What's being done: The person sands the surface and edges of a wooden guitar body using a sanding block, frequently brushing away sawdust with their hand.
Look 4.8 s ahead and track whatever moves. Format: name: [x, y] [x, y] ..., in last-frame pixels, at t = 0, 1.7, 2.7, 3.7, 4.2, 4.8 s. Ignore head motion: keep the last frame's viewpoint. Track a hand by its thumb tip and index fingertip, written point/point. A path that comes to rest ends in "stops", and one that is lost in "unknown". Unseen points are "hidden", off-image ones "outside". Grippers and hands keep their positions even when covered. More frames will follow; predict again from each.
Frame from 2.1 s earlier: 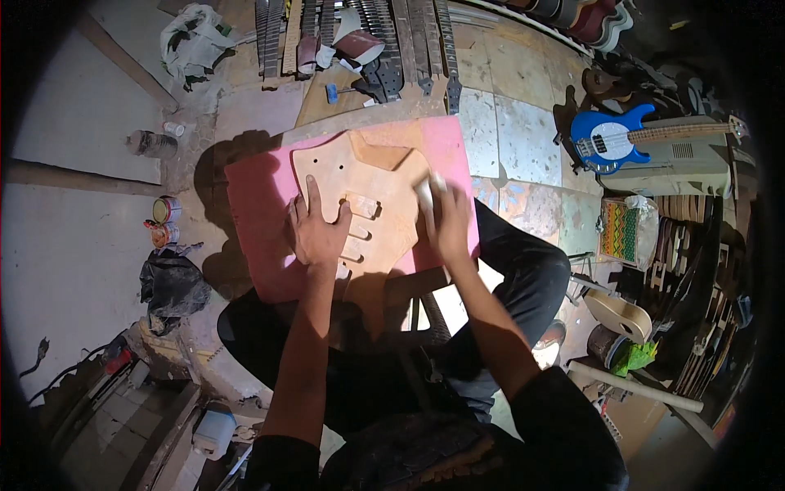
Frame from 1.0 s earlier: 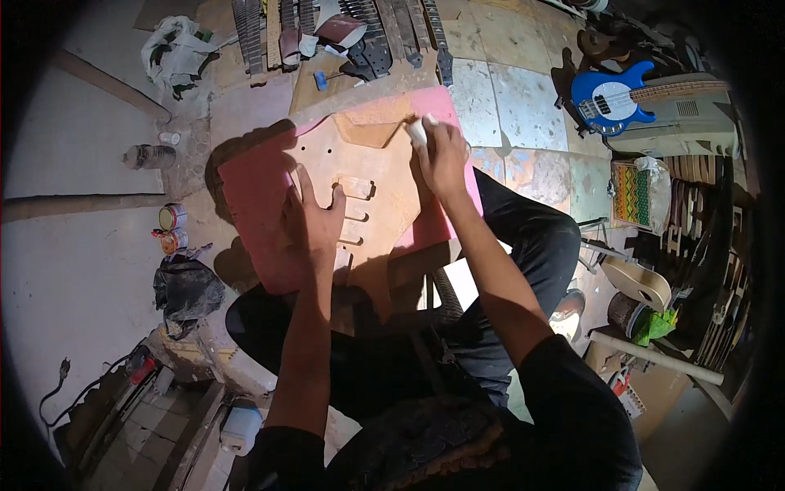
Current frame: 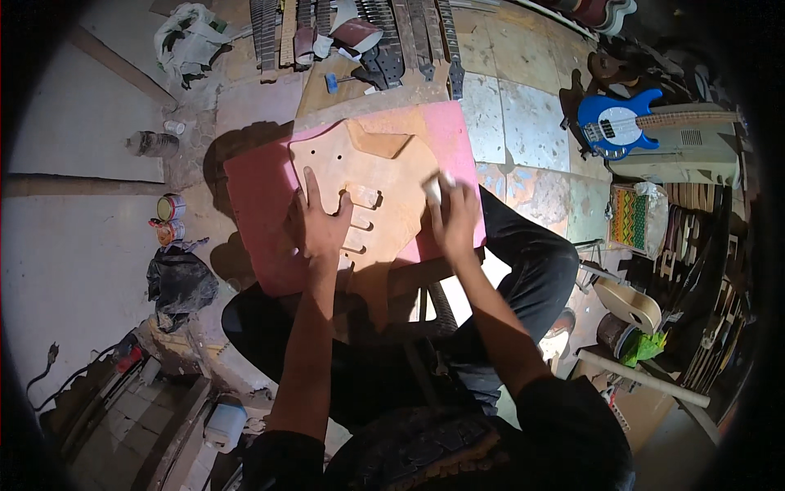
white sanding block: [439, 188] [442, 186] [445, 170] [443, 162] [425, 220] [413, 180]
right hand: [433, 191]/[443, 165] [439, 198]/[448, 172] [441, 192]/[448, 167] [438, 186]/[446, 161] [417, 217]/[424, 193] [404, 210]/[406, 185]

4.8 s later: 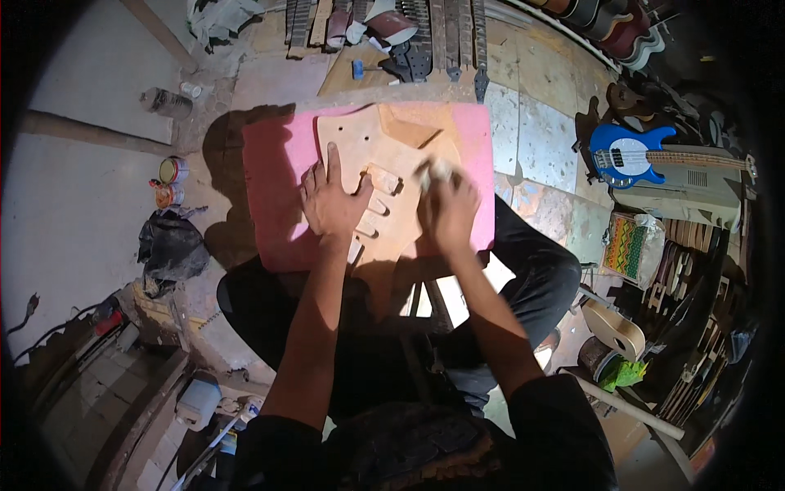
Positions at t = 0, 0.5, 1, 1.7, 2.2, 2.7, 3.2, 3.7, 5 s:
white sanding block: [435, 173] [445, 150] [450, 171] [411, 215] [427, 173] [425, 160] [444, 142] [442, 142] [412, 174]
right hand: [421, 202]/[427, 177] [434, 186]/[441, 161] [433, 204]/[444, 181] [411, 231]/[413, 214] [419, 205]/[421, 179] [414, 196]/[417, 172] [431, 173]/[437, 151] [429, 176]/[438, 153] [412, 201]/[415, 182]

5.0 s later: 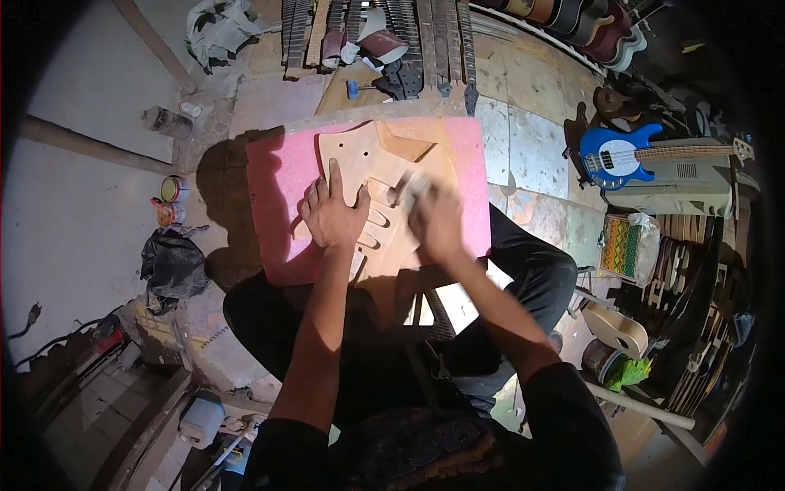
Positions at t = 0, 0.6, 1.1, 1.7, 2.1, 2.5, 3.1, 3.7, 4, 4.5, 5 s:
white sanding block: [415, 188] [465, 128] [533, 183] [506, 172] [489, 175] [476, 175] [481, 178] [474, 178] [477, 181] [477, 181] [466, 172]
left hand: [367, 189]/[337, 157] [372, 189]/[345, 158] [456, 194]/[457, 158] [387, 217]/[371, 181] [434, 308]/[442, 276] [351, 239]/[306, 215] [367, 260]/[322, 217] [367, 240]/[318, 214] [356, 228]/[313, 206] [357, 235]/[317, 205] [340, 222]/[313, 214]
right hand: [415, 214]/[417, 195] [460, 149]/[470, 129] [525, 190]/[530, 178] [502, 176]/[510, 166] [481, 179]/[492, 166] [473, 178]/[479, 169] [475, 183]/[482, 173] [471, 184]/[478, 175] [472, 186]/[479, 176] [472, 186]/[478, 177] [466, 166]/[461, 167]

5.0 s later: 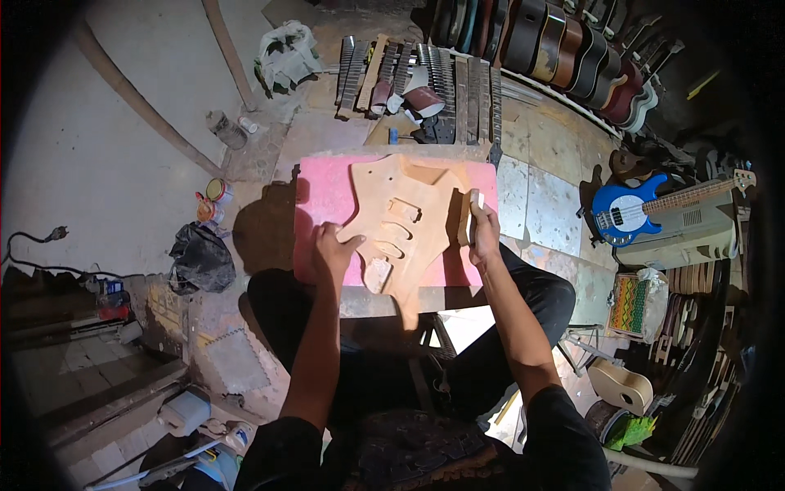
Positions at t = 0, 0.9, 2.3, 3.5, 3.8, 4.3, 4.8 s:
wooden guitar body: [402, 225] [388, 225] [388, 225] [388, 225] [389, 228] [385, 236] [393, 259]
white sanding block: [473, 206] [422, 248] [433, 249] [470, 206] [490, 204] [464, 167] [457, 197]
left hand: [361, 239]/[338, 229] [400, 266]/[387, 197] unknown
right hand: [474, 200]/[470, 203] [426, 252]/[429, 241] [432, 263]/[429, 240] [461, 224]/[468, 206] [485, 210]/[498, 195] [460, 175]/[471, 160] [448, 212]/[453, 199]

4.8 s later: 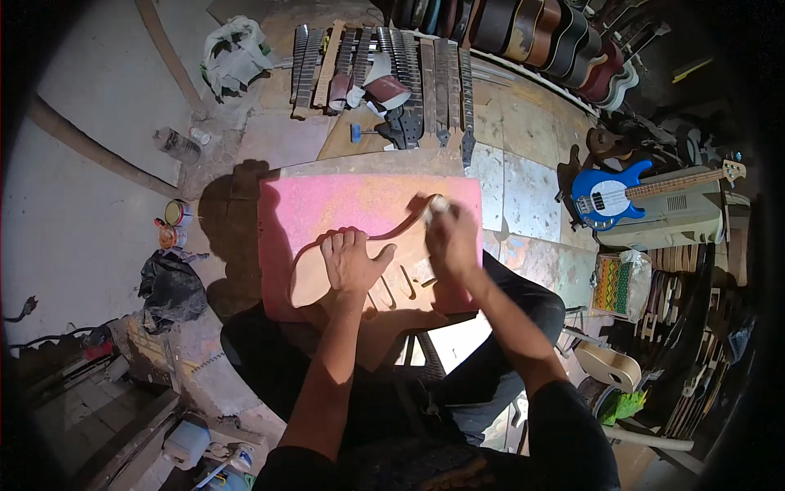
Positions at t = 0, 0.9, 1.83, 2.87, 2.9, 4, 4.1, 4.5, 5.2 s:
white sanding block: [435, 209] [432, 221] [437, 212] [446, 209] [428, 226] [435, 212] [405, 257] [405, 258] [417, 242]
left hand: [390, 249]/[363, 239] [389, 249]/[363, 240] [384, 244]/[364, 242] [388, 244]/[369, 241] [387, 243]/[367, 240] [379, 243]/[363, 241] [377, 242]/[363, 241] stops
right hand: [427, 228]/[431, 211] [432, 236]/[431, 217] [432, 237]/[433, 214] [444, 226]/[444, 204] [435, 240]/[433, 217] [427, 238]/[430, 216] [412, 268]/[410, 247] [411, 267]/[411, 244] [423, 254]/[420, 232]

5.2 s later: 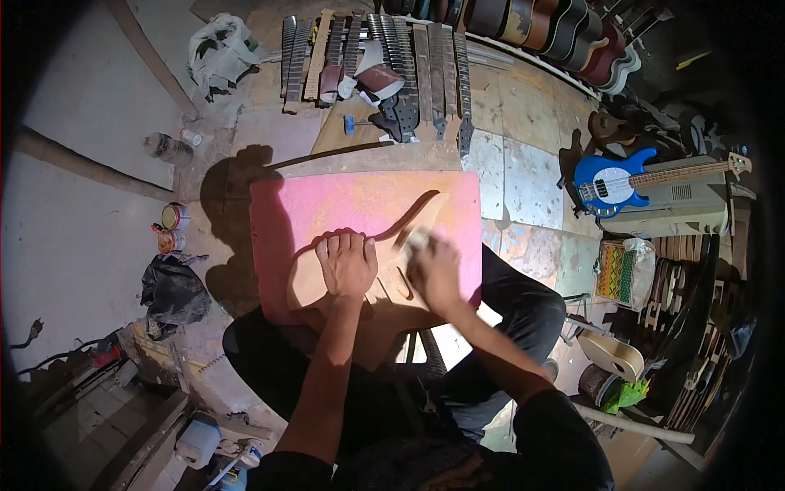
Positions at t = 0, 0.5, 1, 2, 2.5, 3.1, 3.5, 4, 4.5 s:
wooden guitar body: [365, 284] [365, 284] [365, 284] [365, 284] [365, 284] [365, 284] [365, 284] [365, 279] [363, 256]
white sanding block: [416, 241] [413, 238] [445, 189] [506, 182] [507, 207] [502, 214] [473, 220] [444, 178] [458, 284]
pink foam mat: [367, 247] [367, 247] [367, 247] [367, 247] [367, 247] [367, 247] [367, 247] [367, 245] [381, 238]
left hand: [370, 239]/[360, 240] [368, 243]/[360, 242] [369, 242]/[363, 243] [382, 246]/[356, 226] [479, 242]/[464, 207] [353, 245]/[321, 223] [347, 252]/[317, 231] [303, 271]/[291, 281] [353, 191]/[331, 170]
right hand: [422, 252]/[418, 231] [415, 260]/[411, 240] [437, 223]/[437, 201] [506, 190]/[519, 171] [502, 214]/[514, 195] [485, 218]/[497, 198] [466, 224]/[474, 208] [447, 176]/[445, 170] [443, 283]/[458, 282]

